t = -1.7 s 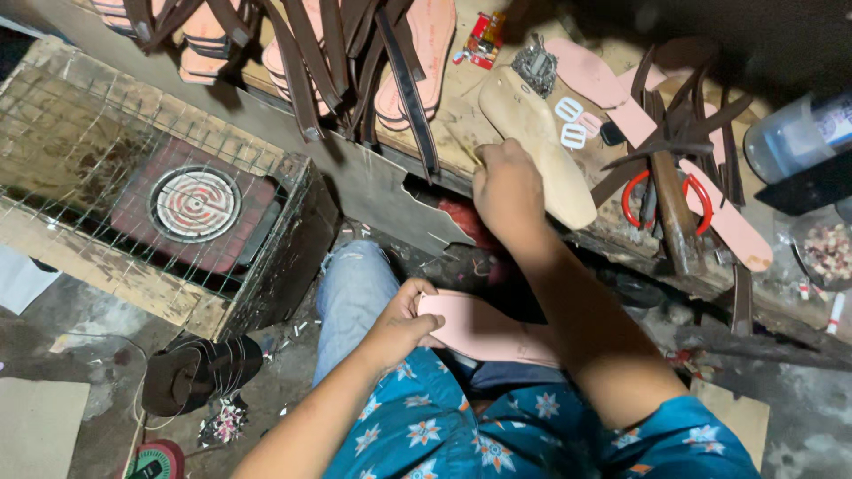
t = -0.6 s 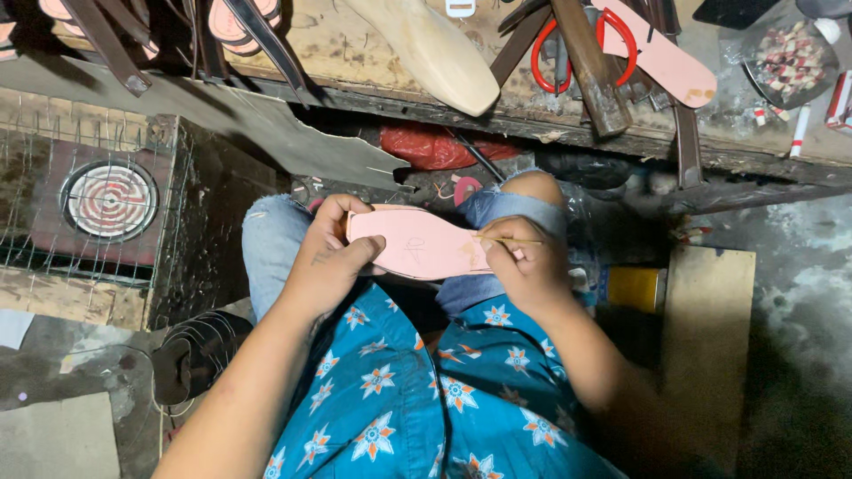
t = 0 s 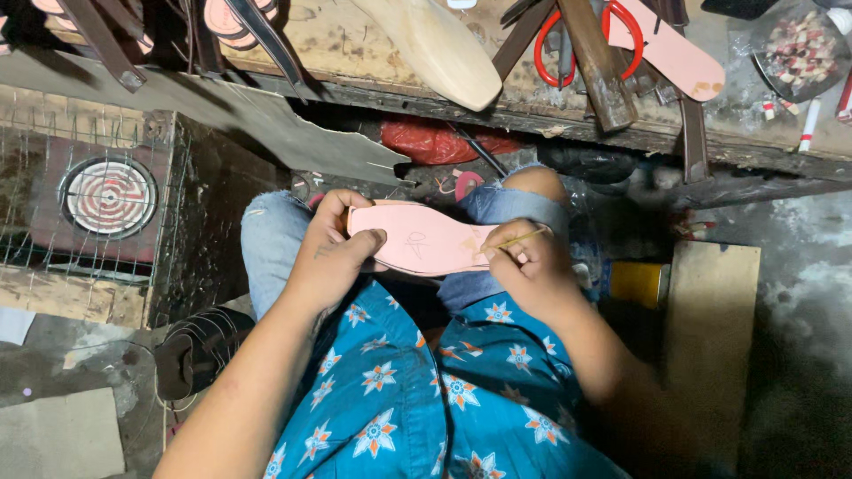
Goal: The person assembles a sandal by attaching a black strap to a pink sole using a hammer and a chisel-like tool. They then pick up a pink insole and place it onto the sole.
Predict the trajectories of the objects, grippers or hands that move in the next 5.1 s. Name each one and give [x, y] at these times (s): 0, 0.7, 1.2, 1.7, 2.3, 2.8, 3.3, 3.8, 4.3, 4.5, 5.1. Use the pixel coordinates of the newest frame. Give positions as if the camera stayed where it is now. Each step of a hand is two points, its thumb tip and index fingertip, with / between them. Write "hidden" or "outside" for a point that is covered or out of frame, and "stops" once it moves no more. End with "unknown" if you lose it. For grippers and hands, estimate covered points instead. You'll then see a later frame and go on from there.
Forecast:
pink insole template marked 40: [429, 242] [428, 243] [440, 239] [440, 244] [589, 163] [751, 299] [742, 299] [807, 282] [466, 237] [450, 233] [448, 231]
pink printed sole stack: [421, 271] [421, 273] [423, 268] [432, 259] [443, 248] [435, 251] [436, 247] [440, 240] [409, 242] [390, 231] [410, 254]
pink sole piece: hidden hidden hidden hidden [593, 165] [766, 303] [753, 305] [716, 305] stops
left hand: [382, 234]/[370, 208] [381, 234]/[371, 210] [375, 218]/[377, 197] [351, 201]/[373, 205] [372, 225]/[374, 204] [365, 230]/[367, 208] [364, 225]/[355, 182] [361, 208]/[376, 192] [402, 230]/[404, 187] [401, 231]/[401, 185] [396, 228]/[395, 183]
right hand: [492, 252]/[494, 248] [496, 251]/[494, 252] [492, 274]/[501, 224] [493, 273]/[505, 232] [592, 269]/[605, 237] [734, 252]/[737, 255] [745, 220]/[750, 225] [722, 280]/[732, 281] [508, 283]/[523, 235] [499, 279]/[510, 231] [495, 278]/[501, 227]

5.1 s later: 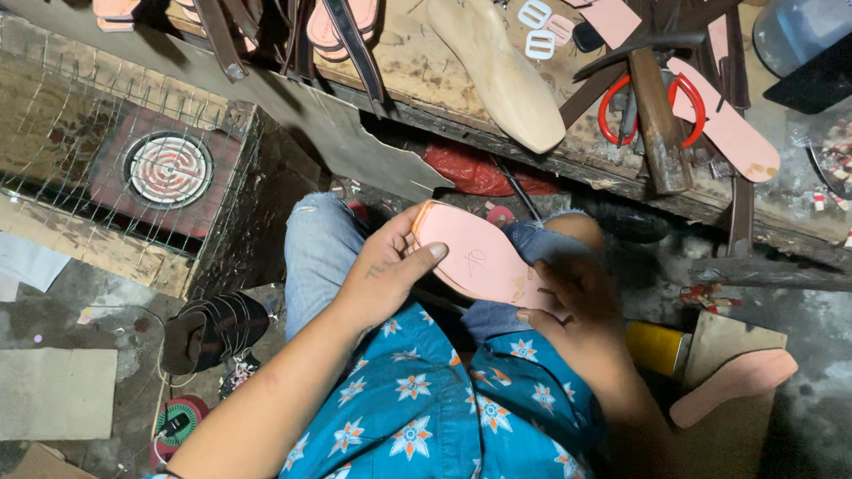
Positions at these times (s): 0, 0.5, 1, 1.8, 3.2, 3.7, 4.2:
pink insole template marked 40: [487, 262] [485, 263] [480, 267] [472, 266] [473, 266] [488, 267] [608, 239]
pink printed sole stack: [450, 277] [446, 274] [460, 290] [457, 292] [459, 294] [462, 291] [497, 276]
pink sole piece: hidden hidden hidden hidden hidden [487, 271] [608, 238]
left hand: [442, 250]/[447, 208] [436, 248]/[435, 202] [420, 247]/[417, 206] [423, 247]/[419, 206] [425, 254]/[422, 212] [450, 272]/[449, 203] [445, 283]/[445, 202]
right hand: [522, 315]/[538, 268] [520, 314]/[534, 265] [535, 323]/[551, 275] [533, 298]/[525, 293] [535, 289]/[527, 285] [512, 320]/[533, 261] [591, 314]/[613, 277]

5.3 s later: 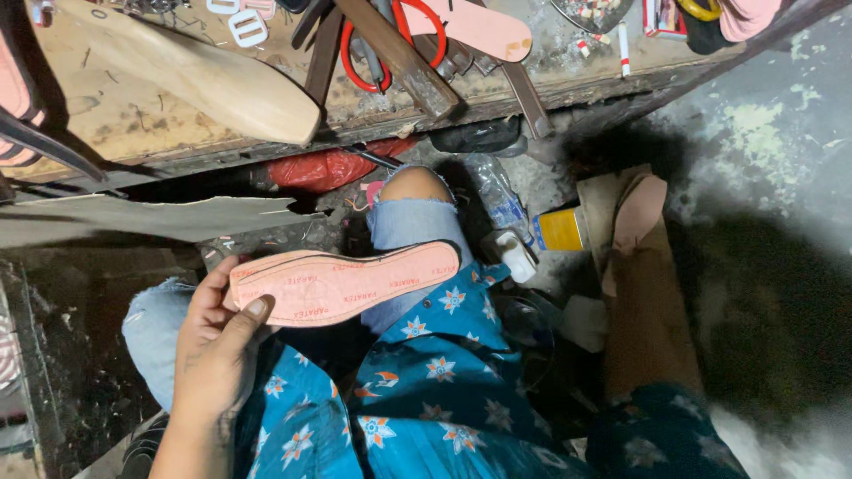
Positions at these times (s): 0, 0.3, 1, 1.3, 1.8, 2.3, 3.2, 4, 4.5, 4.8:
pink insole template marked 40: [639, 216] [636, 217] [401, 225] [342, 269] [335, 271] stops
pink printed sole stack: [343, 283] [341, 282] [322, 274] [266, 249] [265, 243] [267, 242] [282, 242] stops
pink sole piece: [636, 222] [632, 224] [623, 234] stops
left hand: [260, 303]/[241, 258] [257, 300]/[244, 261] [226, 277]/[254, 244] [267, 288]/[264, 245] [273, 289]/[265, 244] [273, 289]/[263, 245] [272, 288]/[269, 253] stops
right hand: [606, 147]/[633, 138] [609, 148]/[636, 141] [452, 268]/[460, 231] [407, 289]/[393, 249] [409, 286]/[391, 247] [403, 287]/[386, 248] [402, 293]/[387, 248] [417, 249]/[407, 251] [398, 262]/[393, 263] [401, 265]/[396, 266]

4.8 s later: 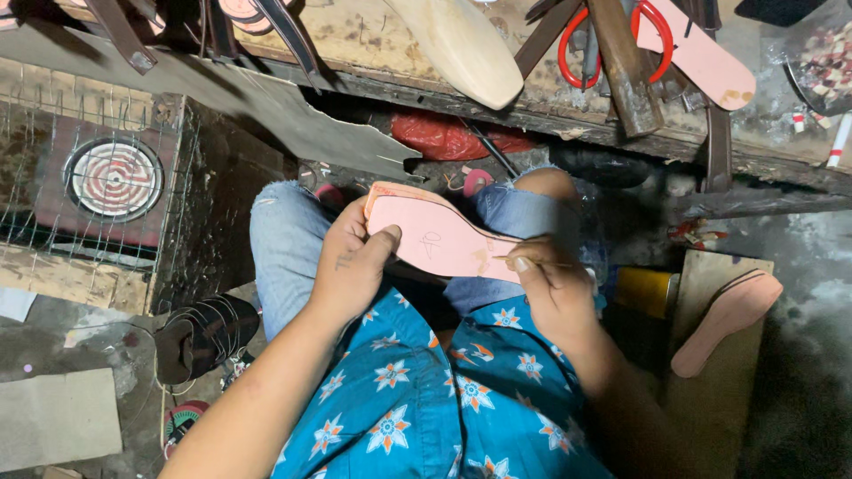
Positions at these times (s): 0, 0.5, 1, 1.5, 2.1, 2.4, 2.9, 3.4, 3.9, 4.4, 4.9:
pink insole template marked 40: [450, 243] [446, 243] [447, 244] [447, 264] [756, 248] [760, 311] [836, 324] [467, 237] [446, 228] [444, 228] [436, 224]
thin yellow marking stick: [530, 261] [515, 273] hidden hidden hidden hidden hidden hidden hidden hidden hidden
pink printed sole stack: [426, 196] [423, 196] [423, 191] [437, 216] [448, 258] [444, 254] [446, 243] [393, 199] [372, 197] [372, 198] hidden
pink sole piece: hidden hidden hidden [448, 233] [756, 250] [755, 314] [733, 324] stops
left hand: [395, 231]/[399, 199] [393, 229]/[399, 201] [380, 221]/[395, 196] [362, 212]/[385, 213] [366, 225]/[392, 225] [361, 216]/[387, 219] [369, 214]/[388, 198] [383, 203]/[407, 189] [395, 219]/[405, 188] [395, 218]/[406, 190] [382, 216]/[390, 187]
right hand: [518, 261]/[511, 260] [506, 274]/[500, 268] [492, 288]/[504, 236] [496, 289]/[509, 252] [662, 288]/[691, 293] [715, 312]/[743, 316] [736, 309]/[780, 318] [505, 286]/[522, 239] [487, 277]/[496, 229] [483, 275]/[489, 227] [486, 272]/[498, 223]

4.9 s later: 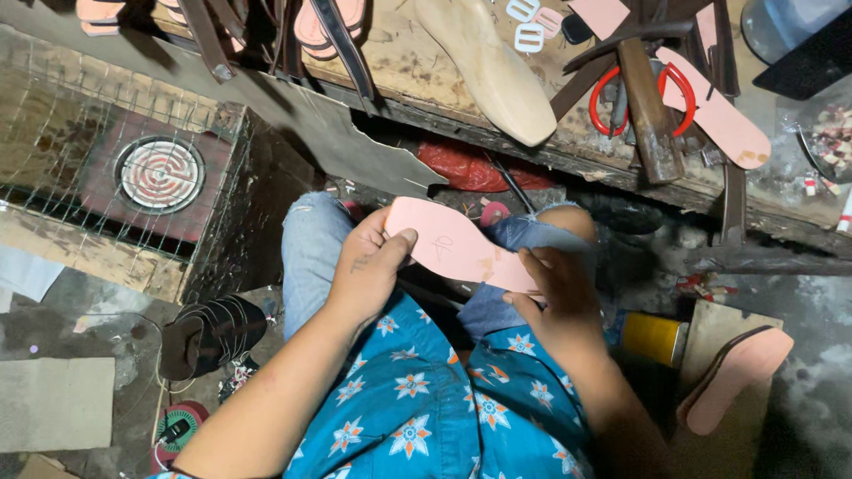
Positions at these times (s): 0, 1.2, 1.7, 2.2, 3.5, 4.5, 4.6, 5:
pink insole template marked 40: [463, 249] [498, 251] [498, 250] [495, 251] [701, 294] [791, 385] [803, 384] [604, 248]
pink printed sole stack: hidden [522, 256] [522, 255] [517, 255] [830, 315] [783, 373] [788, 363] [788, 363]
left hand: [414, 235]/[424, 210] [456, 231]/[466, 223] [457, 232]/[466, 220] [454, 232]/[463, 222] [457, 248]/[472, 236] [399, 182]/[401, 176] [381, 143]/[378, 134] [388, 35]/[371, 25]
right hand: [505, 300]/[522, 255] [558, 271]/[553, 264] [549, 267]/[547, 263] [546, 275]/[545, 274] [646, 334]/[683, 332] [683, 315]/[710, 329] [688, 314]/[717, 326] [565, 288]/[603, 270]

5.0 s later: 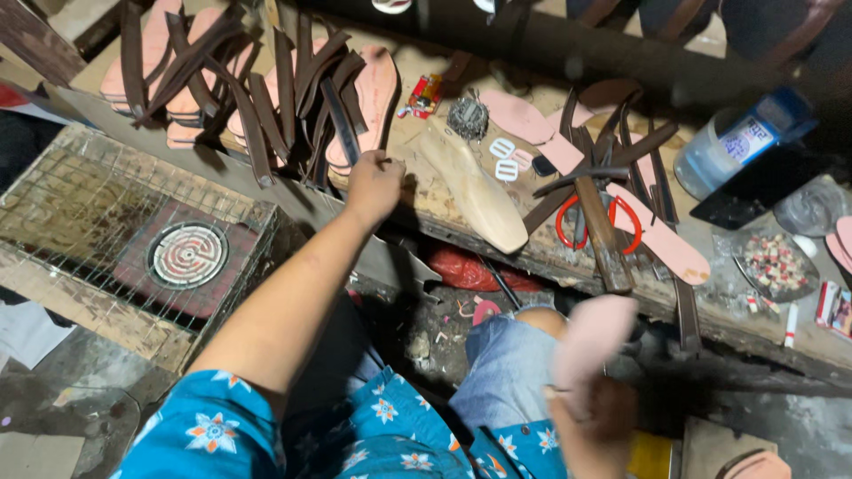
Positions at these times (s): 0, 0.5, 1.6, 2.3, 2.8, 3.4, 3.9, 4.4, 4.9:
pink insole template marked 40: [586, 353] [494, 329] [493, 328] [495, 331] [494, 329] [494, 327] [498, 325] [574, 322] [495, 344]
thick stack of pink soles: [365, 113] [368, 107] [366, 107] [377, 101] [387, 90] [424, 125] [390, 155] [455, 279] [436, 314]
left hand: [401, 164]/[389, 155] [368, 164]/[323, 154] [355, 155]/[304, 158] [376, 161]/[342, 126] [391, 108]/[375, 111] [406, 154]/[408, 102] [404, 241]/[379, 188] [458, 303]/[458, 273] [431, 307]/[444, 292]
right hand: [551, 390]/[587, 374] [503, 372]/[523, 346] [502, 371]/[521, 347] [501, 374]/[520, 349] [503, 372]/[519, 348] [503, 370]/[521, 348] [507, 370]/[526, 347] [591, 373]/[590, 360] [540, 378]/[541, 361]

